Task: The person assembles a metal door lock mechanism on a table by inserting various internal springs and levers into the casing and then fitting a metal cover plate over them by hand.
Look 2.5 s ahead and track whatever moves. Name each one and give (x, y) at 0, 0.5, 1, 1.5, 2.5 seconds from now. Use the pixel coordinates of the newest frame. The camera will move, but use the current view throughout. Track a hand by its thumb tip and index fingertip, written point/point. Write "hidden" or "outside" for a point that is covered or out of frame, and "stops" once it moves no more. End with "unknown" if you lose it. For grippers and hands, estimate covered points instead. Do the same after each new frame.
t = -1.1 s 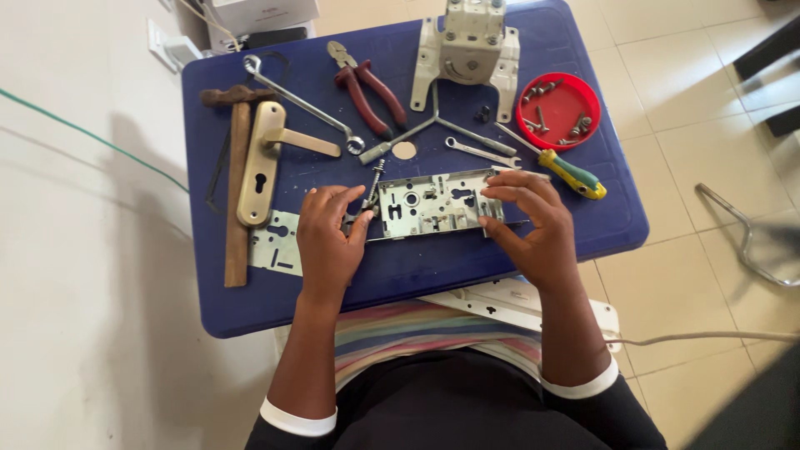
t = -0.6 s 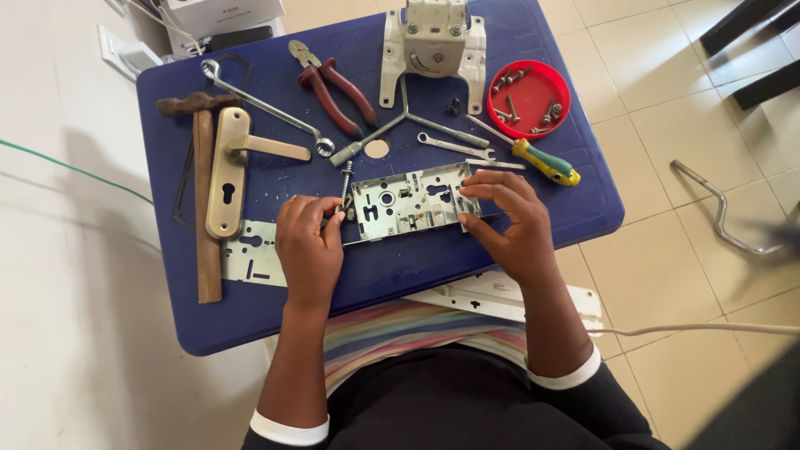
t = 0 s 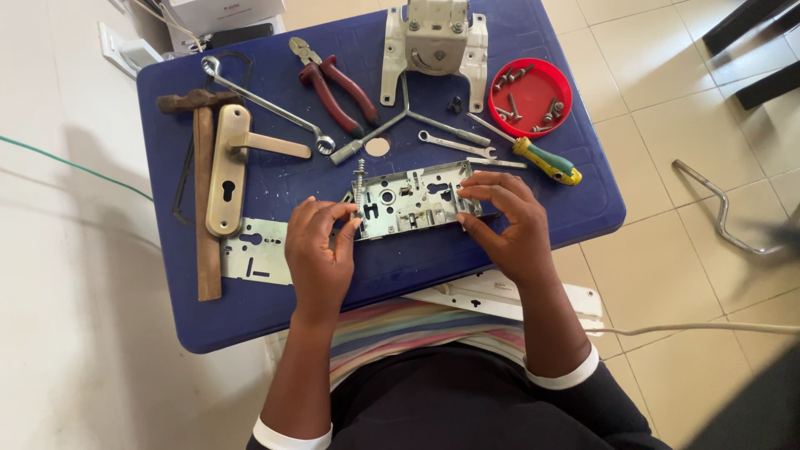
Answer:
spring-loaded metal latch rod: (360, 188) (369, 190) (365, 198) (366, 203) (398, 220)
left hand: (357, 217)/(352, 211) (366, 220)/(361, 212) (365, 228)/(357, 219) (367, 229)/(360, 221) (394, 250)/(389, 242)
right hand: (458, 218)/(463, 194) (460, 217)/(464, 195) (448, 225)/(453, 204) (433, 235)/(434, 212) (396, 249)/(410, 197)

